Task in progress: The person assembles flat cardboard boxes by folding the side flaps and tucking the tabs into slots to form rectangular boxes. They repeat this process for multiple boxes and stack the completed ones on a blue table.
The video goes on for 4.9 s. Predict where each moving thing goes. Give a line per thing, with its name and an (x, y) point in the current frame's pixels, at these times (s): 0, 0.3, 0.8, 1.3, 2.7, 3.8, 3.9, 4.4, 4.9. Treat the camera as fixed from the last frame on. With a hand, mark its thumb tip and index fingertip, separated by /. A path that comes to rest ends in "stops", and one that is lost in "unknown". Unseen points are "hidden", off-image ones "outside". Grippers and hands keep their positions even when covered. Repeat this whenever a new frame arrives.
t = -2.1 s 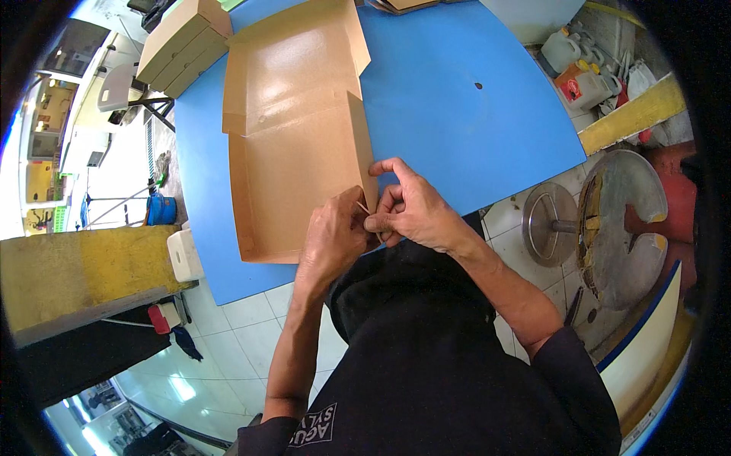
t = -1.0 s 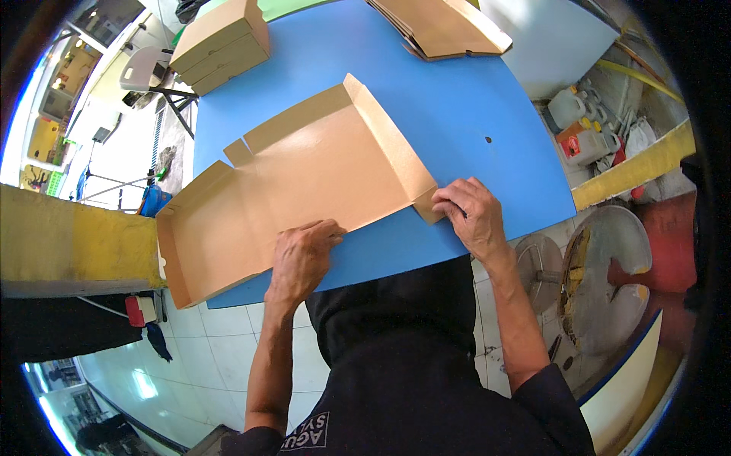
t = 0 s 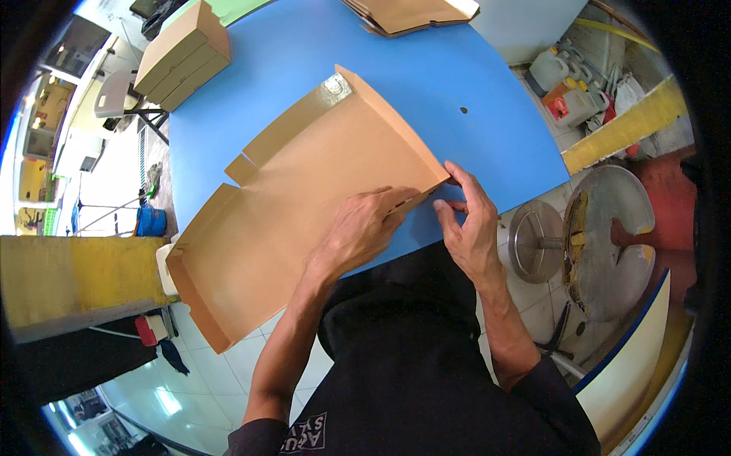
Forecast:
brown cardboard box with hinged lid: (291, 205) (299, 192) (308, 184) (306, 185) (296, 198) (296, 147) (293, 152) (290, 147) (292, 142)
left hand: (406, 212)/(412, 198) (446, 175)/(431, 187) (455, 178)/(440, 177) (447, 172)/(430, 182) (436, 180)/(429, 186) (422, 262)/(410, 245) (409, 264)/(404, 260) (367, 228)/(354, 242) (353, 228)/(344, 241)
right hand: (437, 198)/(447, 161) (435, 186)/(459, 166) (445, 195)/(470, 170) (442, 193)/(459, 176) (469, 183)/(475, 173) (405, 219)/(413, 207) (398, 221)/(410, 210) (375, 236)/(378, 213) (370, 235)/(368, 208)

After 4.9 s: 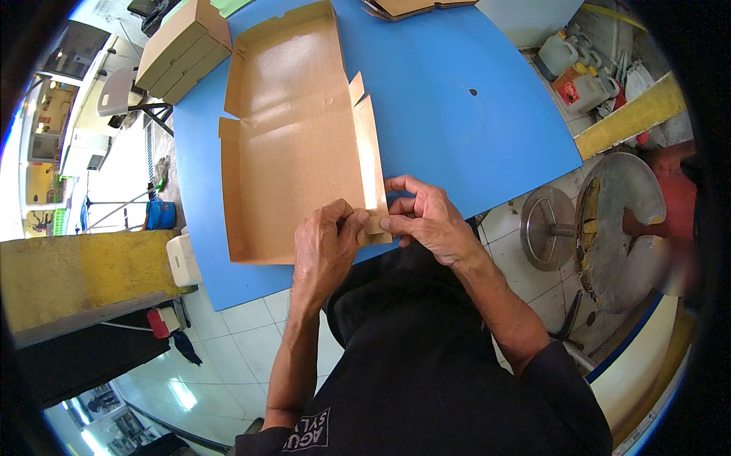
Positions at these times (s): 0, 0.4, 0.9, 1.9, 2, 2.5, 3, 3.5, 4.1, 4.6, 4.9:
brown cardboard box with hinged lid: (297, 128) (298, 126) (292, 128) (284, 132) (286, 133) (284, 136) (327, 165) (348, 176) (346, 189) (335, 197) (324, 182)
left hand: (362, 214)/(354, 227) (364, 209)/(359, 227) (364, 216)/(359, 218) (365, 216)/(359, 217) (365, 219)/(360, 217) (372, 223)/(363, 219) (269, 199)/(239, 195) (295, 199)/(289, 191) (277, 185)/(281, 191) (275, 234)/(274, 230) (270, 227)/(272, 220)
right hand: (379, 220)/(377, 192) (380, 216)/(381, 185) (375, 211)/(375, 179) (367, 211)/(370, 179) (369, 209)/(373, 176) (371, 212)/(373, 171) (434, 176)/(445, 141) (392, 174)/(398, 138) (385, 113)/(407, 110) (421, 177)/(412, 140) (407, 160)/(393, 138)

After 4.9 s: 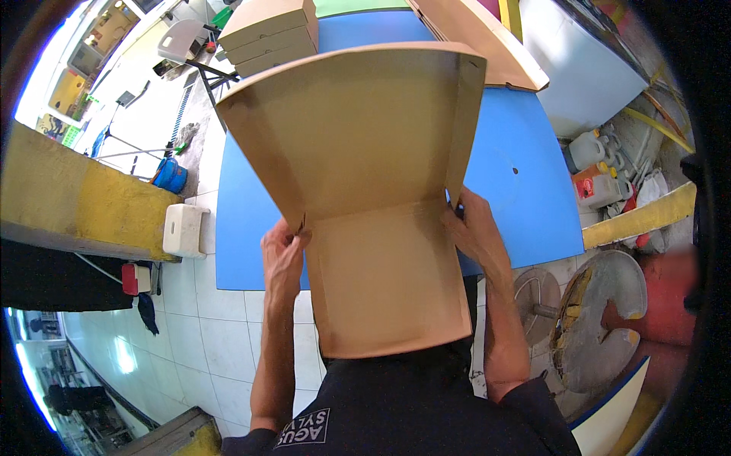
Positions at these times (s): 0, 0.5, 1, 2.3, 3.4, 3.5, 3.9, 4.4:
brown cardboard box with hinged lid: (371, 205) (338, 133) (321, 129) (318, 131) (344, 124) (352, 123) (393, 127) (402, 123)
left hand: (307, 228)/(309, 222) (379, 138)/(375, 140) (386, 129)/(384, 132) (390, 145)/(390, 142) (385, 141)/(375, 132) (377, 140)/(369, 128) (331, 137)/(323, 133) (352, 161)/(340, 141)
right hand: (447, 210)/(440, 188) (406, 136)/(405, 121) (391, 143)/(389, 129) (400, 130)/(397, 127) (418, 166)/(423, 153) (424, 162)/(429, 151) (462, 136)/(460, 128) (372, 141)/(374, 133)

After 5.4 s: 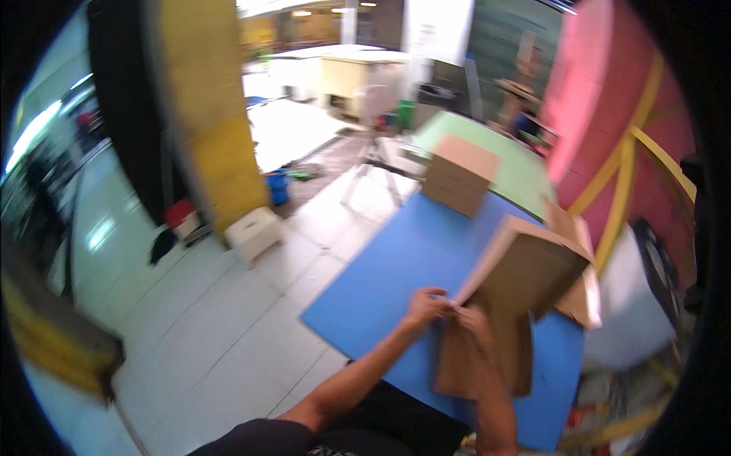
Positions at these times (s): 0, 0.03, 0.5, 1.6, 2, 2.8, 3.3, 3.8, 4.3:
brown cardboard box with hinged lid: (503, 302) (504, 305) (501, 303) (494, 307) (490, 311) (483, 311) (481, 309) (484, 306) (480, 316)
left hand: (452, 301)/(447, 293) (453, 301)/(448, 293) (453, 301)/(451, 294) (439, 301)/(435, 290) (438, 302)/(433, 290) (437, 295)/(430, 283) (432, 296)/(427, 273) (445, 295)/(442, 270) (430, 287)/(434, 278)
right hand: (451, 310)/(448, 308) (452, 309)/(450, 305) (455, 304)/(464, 287) (441, 301)/(446, 304) (438, 300)/(444, 308) (439, 304)/(439, 298) (438, 300)/(436, 298) (484, 321)/(490, 327) (527, 336)/(528, 327)

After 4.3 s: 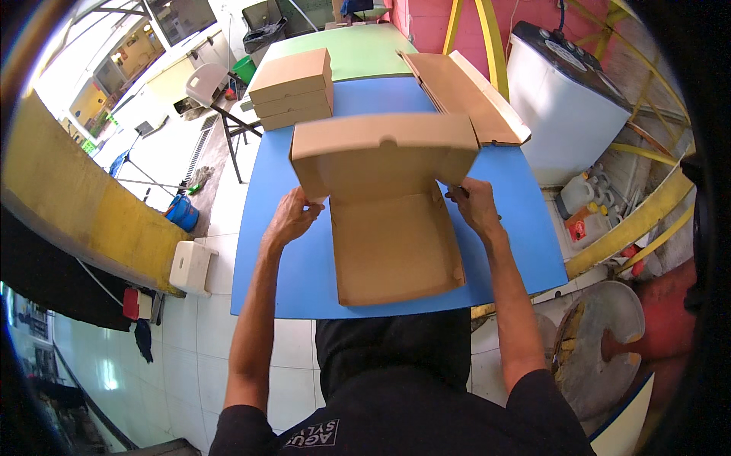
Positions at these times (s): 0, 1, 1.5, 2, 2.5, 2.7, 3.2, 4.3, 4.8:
brown cardboard box with hinged lid: (386, 199) (364, 216) (351, 198) (348, 188) (313, 80) (302, 54) (283, 63) stops
left hand: (320, 206)/(319, 196) (317, 263)/(302, 239) (319, 250)/(312, 235) (314, 234)/(304, 213) (293, 150)/(313, 156) (329, 169)/(328, 170) stops
right hand: (451, 188)/(445, 179) (414, 279)/(422, 241) (413, 255)/(400, 226) (406, 238)/(420, 200) (401, 99)/(411, 84) (368, 50)/(376, 45) (322, 50)/(333, 47) (451, 111)/(455, 116) (474, 89)/(476, 91)

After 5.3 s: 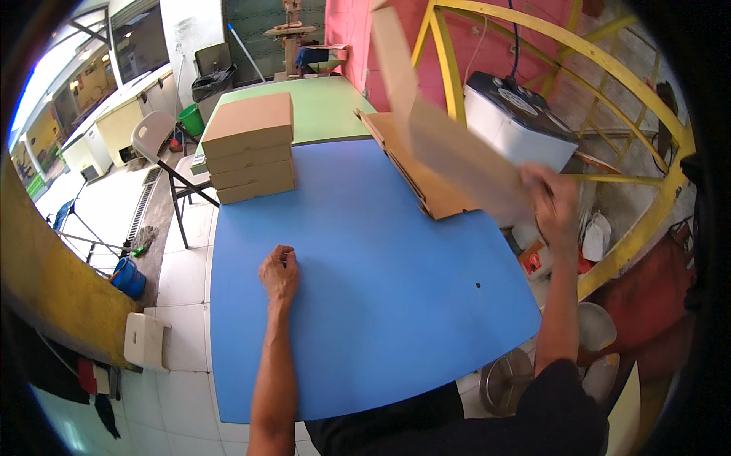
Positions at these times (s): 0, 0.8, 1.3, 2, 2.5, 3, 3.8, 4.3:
flat brown cardboard box blank: (440, 137) (423, 332) (506, 419) outside outside (377, 442) (413, 367) (412, 352)
left hand: (290, 251)/(289, 251) (251, 272)/(243, 254) (461, 238)/(499, 160) (494, 294)/(439, 270) (436, 342)/(371, 349) (209, 280)/(188, 302) (243, 220)/(245, 195) (245, 156)/(255, 170)
right hand: (529, 177)/(524, 169) (533, 297)/(540, 288) (554, 193)/(564, 198) (466, 277)/(466, 272) (508, 276)/(516, 274) (534, 185)/(526, 167) (487, 184)/(464, 161) (508, 175)/(460, 134)

